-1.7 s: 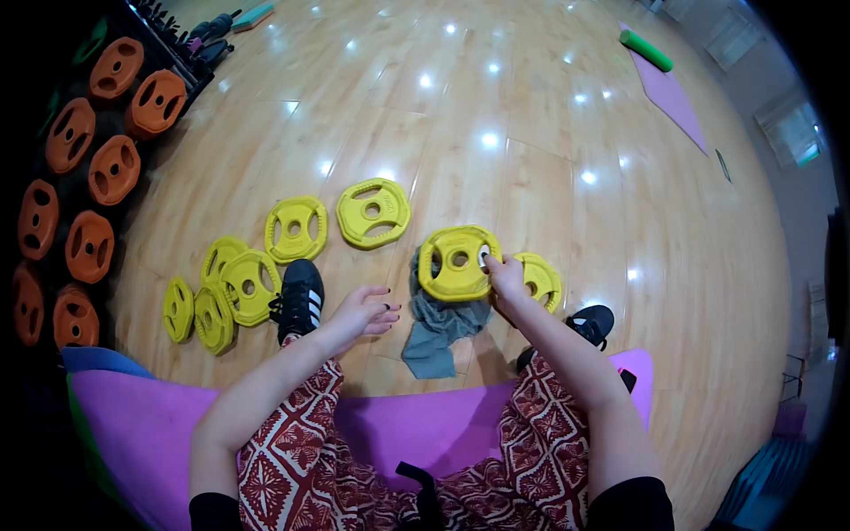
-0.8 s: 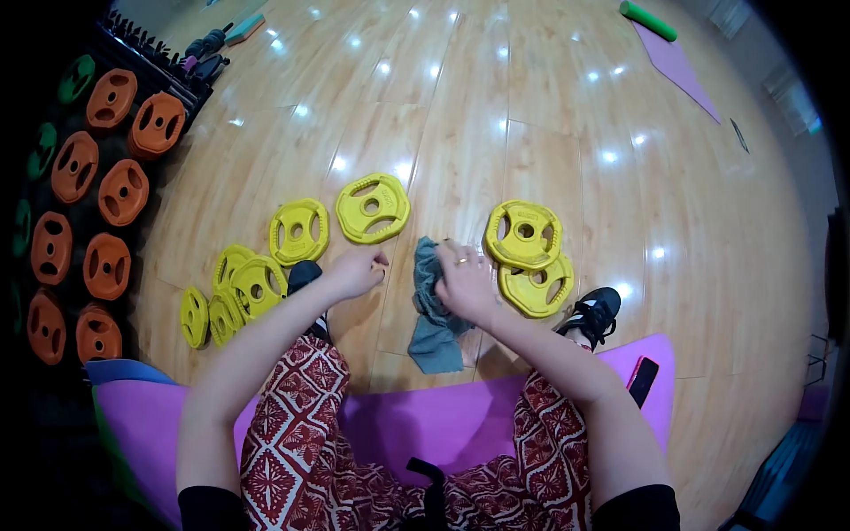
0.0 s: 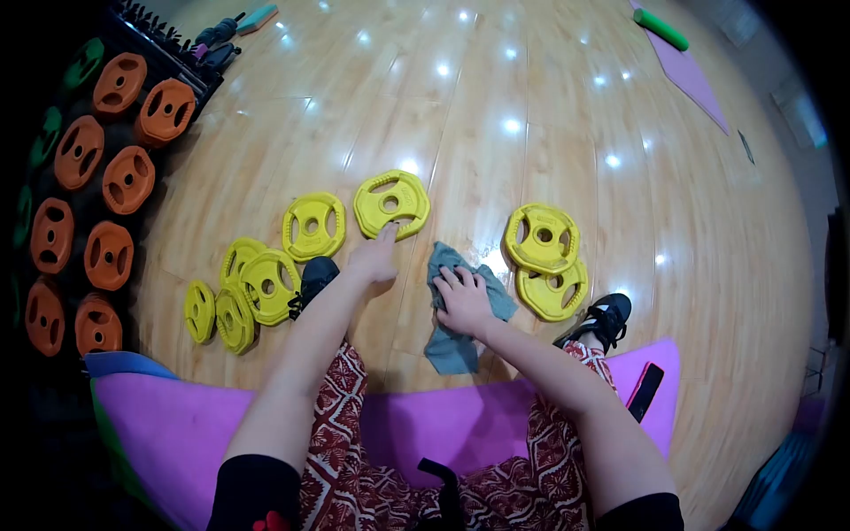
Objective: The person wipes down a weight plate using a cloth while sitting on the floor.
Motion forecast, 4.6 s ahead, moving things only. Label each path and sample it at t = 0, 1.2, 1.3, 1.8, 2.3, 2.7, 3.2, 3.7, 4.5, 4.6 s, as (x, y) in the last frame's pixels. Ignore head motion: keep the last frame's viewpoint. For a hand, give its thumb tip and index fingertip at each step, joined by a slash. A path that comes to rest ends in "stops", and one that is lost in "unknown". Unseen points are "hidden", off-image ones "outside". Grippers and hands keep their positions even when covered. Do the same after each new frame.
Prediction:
yellow weight plate: (390, 204) (403, 311) (404, 310) (411, 312) (413, 306) (420, 308) stops
gray-green cloth: (461, 307) (447, 303) (447, 304) (439, 300) (426, 306) (445, 302) (438, 298) (438, 292) (438, 291) (430, 295)
left hand: (391, 268)/(390, 226) (377, 298)/(370, 276) (378, 305)/(373, 282) (385, 315)/(382, 277) (378, 322)/(369, 318) (378, 332)/(383, 314) (370, 319)/(383, 317) stops
right hand: (443, 309)/(438, 280) (438, 285)/(429, 272) (445, 273)/(439, 262) (421, 303)/(412, 289) (395, 335)/(389, 325) (427, 273)/(430, 264) (426, 258)/(426, 251) (408, 288)/(401, 281) (398, 280)/(395, 274) (392, 314)/(390, 306)

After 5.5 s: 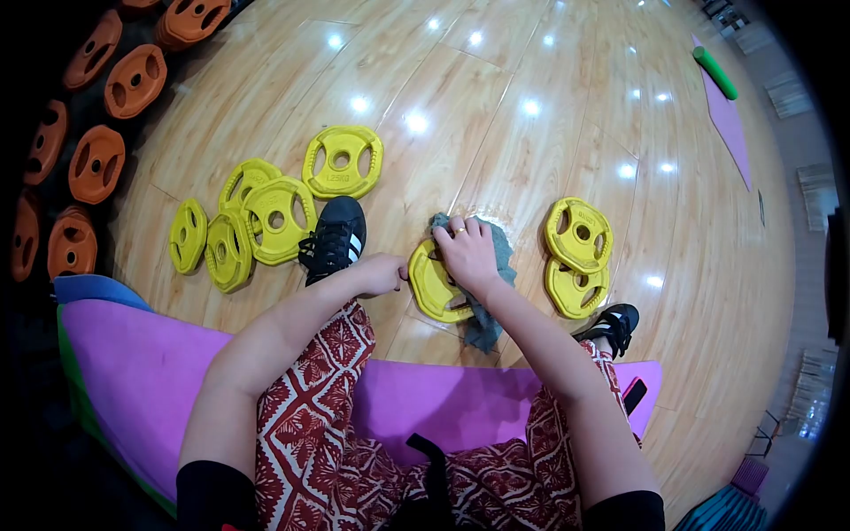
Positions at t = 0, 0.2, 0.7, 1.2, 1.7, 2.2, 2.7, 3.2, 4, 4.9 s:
gray-green cloth: (485, 271) (486, 278) (506, 273) (517, 281) (508, 286) (517, 281) (521, 282) (519, 280) (528, 285) (525, 260)
right hand: (450, 246)/(445, 233) (466, 233)/(463, 224) (459, 281)/(459, 274) (496, 255)/(499, 246) (494, 287)/(490, 280) (479, 332)/(474, 319) (498, 315)/(493, 309) (490, 313)/(485, 306) (527, 267)/(524, 257) (516, 289)/(513, 280)

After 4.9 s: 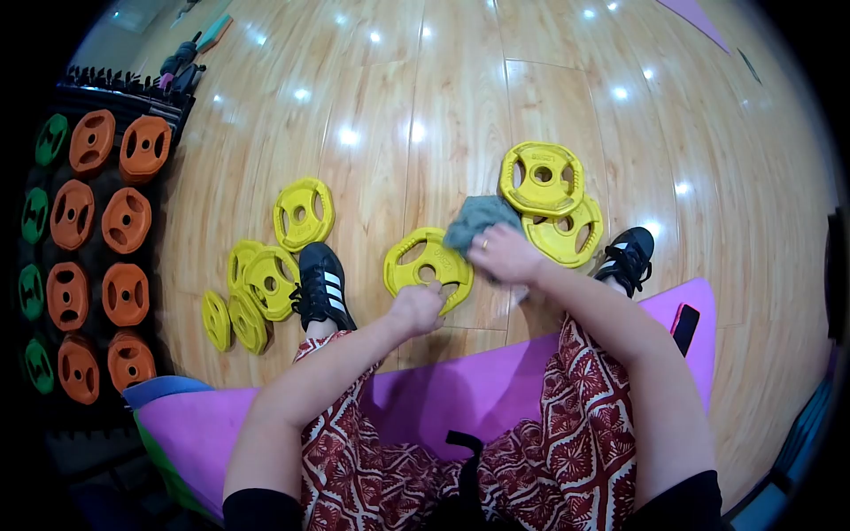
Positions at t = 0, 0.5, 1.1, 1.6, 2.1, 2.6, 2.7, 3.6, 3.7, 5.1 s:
yellow weight plate: (426, 272) (436, 265) (435, 279) (423, 275) (410, 272) (417, 263) (418, 256) (411, 277) (426, 279) (388, 286)
gray-green cloth: (483, 231) (492, 218) (461, 262) (446, 246) (447, 232) (449, 230) (448, 229) (467, 240) (461, 236) (409, 258)
left hand: (440, 320)/(433, 306) (442, 300)/(428, 293) (426, 320)/(418, 308) (415, 308)/(425, 275) (404, 299)/(409, 287) (421, 282)/(409, 266) (427, 269)/(410, 253) (422, 286)/(416, 271) (424, 291)/(420, 278) (395, 297)/(387, 283)
right hand: (485, 263)/(479, 255) (471, 222)/(468, 213) (450, 234)/(453, 232) (404, 299)/(393, 287) (418, 253)/(418, 246) (425, 229)/(426, 228) (423, 222)/(424, 223) (429, 256)/(419, 243) (441, 248)/(437, 248) (413, 267)/(416, 260)

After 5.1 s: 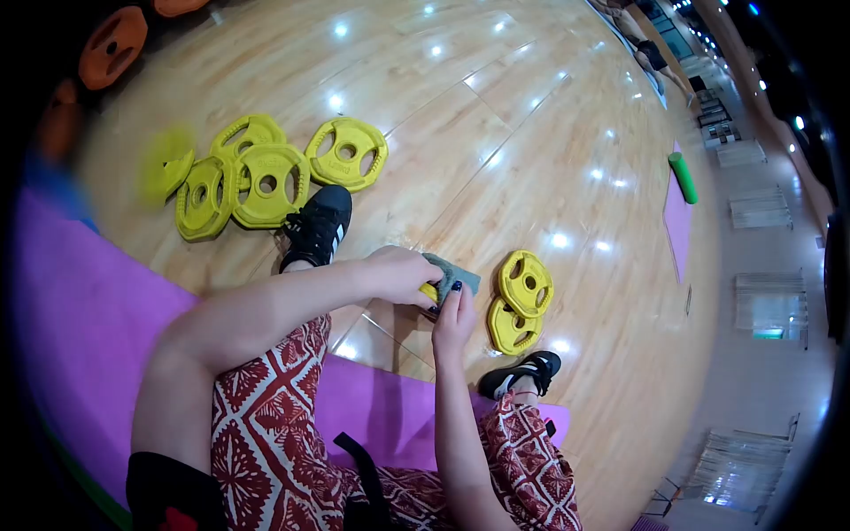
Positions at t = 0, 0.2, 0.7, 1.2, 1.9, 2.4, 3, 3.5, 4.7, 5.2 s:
yellow weight plate: (429, 291) (424, 282) (429, 295) (439, 311) (415, 306) (430, 302) (422, 302) (428, 295) (403, 286) (403, 298)
gray-green cloth: (450, 280) (451, 277) (452, 283) (456, 288) (434, 280) (441, 286) (446, 280) (443, 282) (432, 275) (460, 298)
left hand: (432, 304)/(426, 287) (422, 296)/(418, 278) (417, 307)/(416, 286) (439, 327)/(431, 307) (415, 322)/(395, 299) (414, 314)/(402, 294) (419, 318)/(410, 297) (422, 310)/(408, 296) (390, 301)/(389, 292) (391, 291)/(394, 283)
right hand: (453, 291)/(450, 285) (451, 283)/(447, 277) (466, 301)/(452, 288) (479, 307)/(460, 313) (443, 281)/(438, 277) (467, 290)/(454, 281) (450, 279)/(447, 296) (462, 287)/(449, 296) (435, 275)/(433, 288) (500, 297)/(488, 284)

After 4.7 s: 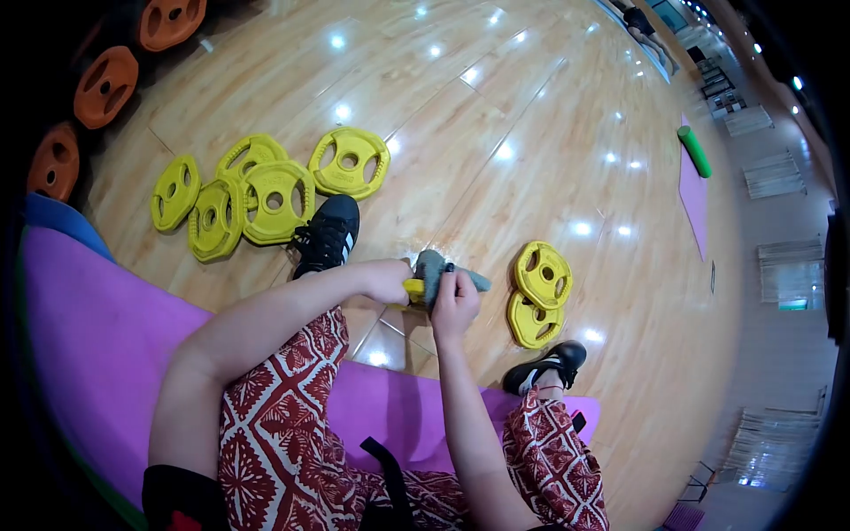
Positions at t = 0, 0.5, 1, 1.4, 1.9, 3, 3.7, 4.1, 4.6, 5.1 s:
yellow weight plate: (414, 288) (417, 300) (401, 284) (392, 298) (404, 293) (401, 294) (402, 292) (403, 276) (395, 285) (403, 292)
gray-green cloth: (442, 275) (476, 295) (423, 286) (423, 278) (479, 276) (427, 276) (436, 274) (409, 292) (413, 285) (449, 274)
left hand: (403, 304)/(401, 295) (404, 294)/(407, 286) (395, 241)/(410, 266) (390, 236)/(404, 260) (391, 237)/(399, 265) (392, 242)/(403, 266) (394, 237)/(396, 271) (395, 248)/(404, 266) (395, 243)/(401, 262) (394, 239)/(394, 271)
right hand: (446, 274)/(444, 287) (516, 291)/(502, 279) (389, 316)/(391, 300) (390, 298)/(396, 274) (481, 283)/(491, 272) (419, 275)/(433, 251) (422, 297)/(447, 271) (373, 325)/(389, 293) (391, 305)/(406, 280) (453, 282)/(472, 268)

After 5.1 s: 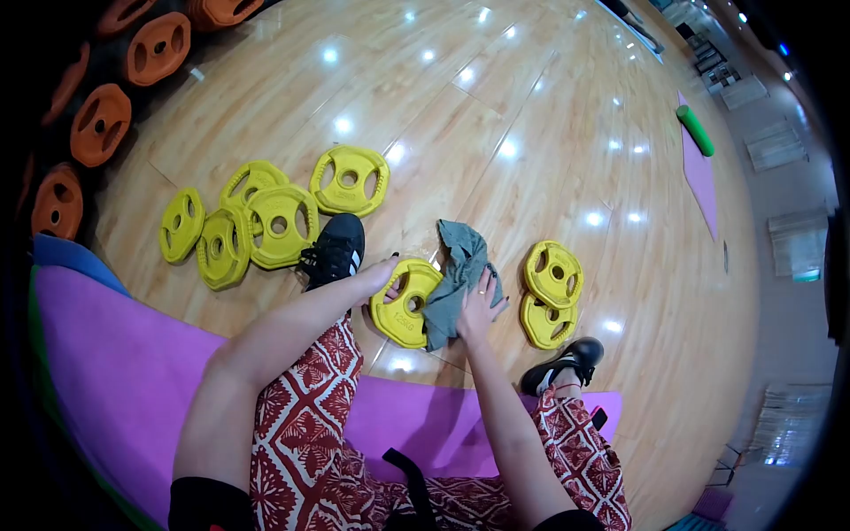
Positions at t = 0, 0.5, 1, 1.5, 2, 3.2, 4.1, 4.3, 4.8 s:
gray-green cloth: (458, 281) (424, 298) (437, 282) (452, 284) (438, 286) (433, 294) (441, 295) (433, 292) (428, 293)
right hand: (462, 289)/(480, 273) (389, 333)/(413, 308) (420, 303)/(439, 275) (428, 308)/(457, 280) (411, 309)/(432, 282) (451, 325)/(462, 310) (506, 309)/(479, 295) (469, 317)/(456, 306) (440, 321)/(442, 304)

